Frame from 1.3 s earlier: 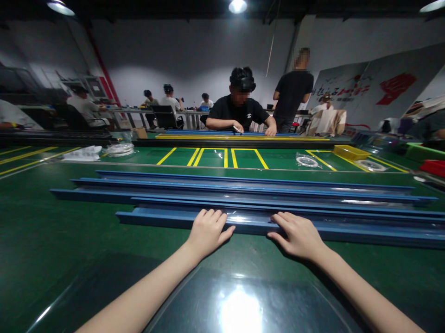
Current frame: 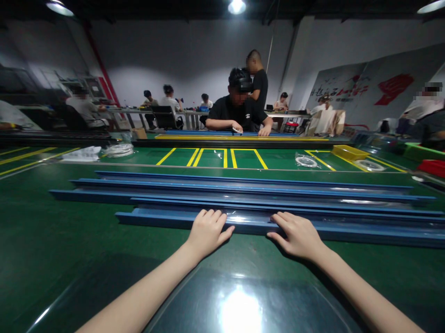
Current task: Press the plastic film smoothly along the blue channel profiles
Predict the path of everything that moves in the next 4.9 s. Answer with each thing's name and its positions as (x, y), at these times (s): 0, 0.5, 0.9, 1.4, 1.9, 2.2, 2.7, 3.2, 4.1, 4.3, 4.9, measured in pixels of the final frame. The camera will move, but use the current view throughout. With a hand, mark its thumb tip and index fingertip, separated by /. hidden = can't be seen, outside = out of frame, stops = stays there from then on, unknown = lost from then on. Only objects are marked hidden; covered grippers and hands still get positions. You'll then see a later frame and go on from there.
blue channel profile: (285, 223) (285, 224) (286, 224) (285, 224) (285, 224) (286, 224) (285, 224) (285, 224) (276, 225) (272, 226) (265, 225)
left hand: (233, 227)/(223, 224) (233, 227)/(225, 223) (232, 227)/(227, 221) (232, 227)/(226, 221) (233, 226)/(223, 223) (233, 227)/(223, 223) (233, 226)/(223, 224) (232, 226)/(224, 223) (230, 228)/(224, 222) (217, 225)/(215, 218) (204, 229)/(201, 220)
right hand: (270, 232)/(272, 223) (271, 232)/(272, 224) (270, 233)/(272, 223) (270, 232)/(272, 223) (270, 232)/(272, 223) (270, 232)/(272, 222) (270, 232)/(272, 223) (270, 232)/(272, 223) (266, 232)/(265, 219) (248, 231)/(249, 225) (238, 226)/(236, 229)

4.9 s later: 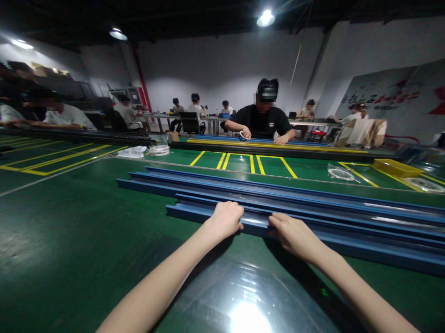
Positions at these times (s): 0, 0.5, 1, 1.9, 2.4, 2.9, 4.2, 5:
blue channel profile: (306, 232) (294, 235) (283, 234) (276, 234) (271, 234) (264, 230) (258, 228) (298, 234)
left hand: (242, 228)/(239, 220) (244, 233)/(236, 227) (217, 216)/(214, 221) (205, 210)/(202, 217) (196, 209)/(195, 216) (186, 212)/(187, 214) (177, 199)/(172, 205) (217, 212)/(221, 206)
right hand: (276, 230)/(274, 233) (261, 237)/(266, 238) (228, 229)/(234, 231) (228, 228)/(234, 232) (228, 228)/(233, 232) (228, 227)/(231, 231) (204, 227)/(202, 215) (294, 216)/(295, 219)

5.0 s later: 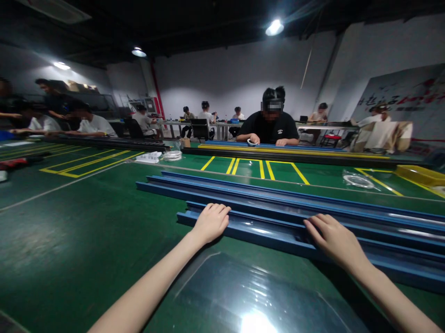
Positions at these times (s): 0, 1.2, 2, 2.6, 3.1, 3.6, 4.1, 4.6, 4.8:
blue channel profile: (309, 242) (306, 247) (287, 234) (290, 228) (289, 223) (290, 216) (284, 213) stops
blue channel profile: (274, 206) (274, 206) (274, 206) (274, 206) (277, 205) (280, 200) stops
left hand: (228, 216)/(230, 210) (268, 224)/(264, 227) (221, 212)/(225, 204) (226, 205)/(227, 201) (224, 202)/(226, 198) (224, 197)/(225, 195) (249, 186)/(251, 182) (276, 190)/(268, 182) (277, 190)/(268, 181)
right hand: (305, 224)/(307, 227) (278, 220)/(282, 231) (360, 242)/(351, 231) (358, 235)/(347, 225) (351, 228)/(344, 222) (340, 220)/(336, 215) (313, 199)/(311, 194) (298, 194)/(298, 190) (297, 193)/(296, 188)

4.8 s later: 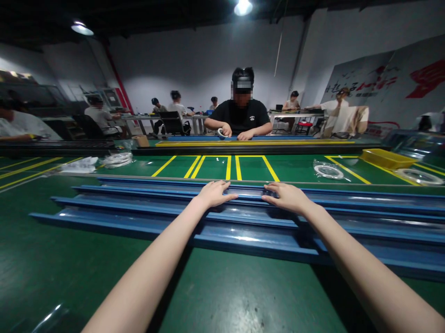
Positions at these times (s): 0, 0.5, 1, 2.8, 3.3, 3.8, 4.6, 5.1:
blue channel profile: (249, 192) (248, 189) (246, 174) (232, 292) (211, 285) (143, 279) (111, 278) (111, 284)
left hand: (238, 196)/(231, 184) (237, 200)/(232, 183) (228, 184)/(230, 156) (185, 297)/(191, 248) (158, 255)/(169, 248) (232, 274)/(238, 255) (173, 260)/(184, 244) (174, 264)/(184, 245)
right hand: (262, 197)/(263, 188) (259, 199)/(263, 185) (263, 188)/(271, 167) (292, 302)/(284, 261) (350, 291)/(340, 270) (255, 270)/(259, 269) (367, 290)/(355, 278) (365, 289)/(354, 281)

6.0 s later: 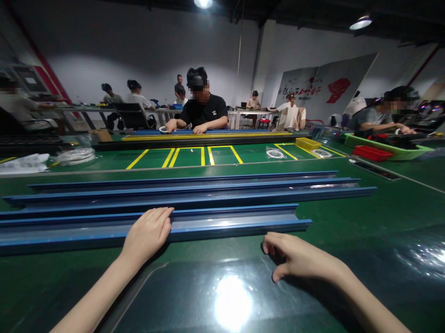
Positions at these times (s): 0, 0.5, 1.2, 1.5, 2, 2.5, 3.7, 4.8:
blue channel profile: (132, 230) (133, 230) (130, 230) (134, 230) (134, 230) (138, 229) (156, 227) (148, 228)
clear plastic film strip: hidden hidden hidden (225, 274) (236, 256) (218, 224) (200, 225) (194, 226)
left hand: (170, 219)/(174, 210) (170, 219)/(175, 210) (169, 220)/(174, 210) (173, 221)/(179, 210) (207, 260)/(203, 258) (170, 233)/(163, 242) (245, 237)/(244, 220) (244, 236)/(244, 223)
right hand: (276, 282)/(270, 256) (273, 276)/(273, 257) (281, 276)/(282, 255) (281, 265)/(286, 260) (280, 239)/(282, 246) (298, 211)/(289, 204) (283, 211)/(277, 206) (283, 213)/(279, 205)

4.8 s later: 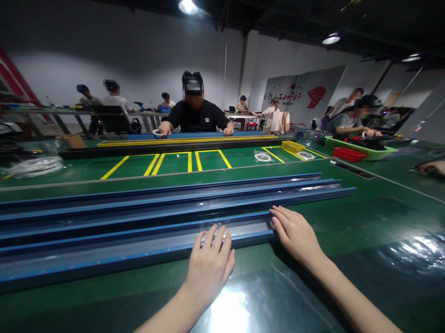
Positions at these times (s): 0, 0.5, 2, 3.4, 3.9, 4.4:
left hand: (233, 250)/(233, 235) (235, 253)/(237, 235) stops
right hand: (273, 221)/(268, 211) (263, 231)/(256, 215) (260, 241)/(250, 221) (262, 235)/(256, 217) (261, 237)/(255, 218) (262, 231)/(259, 216)

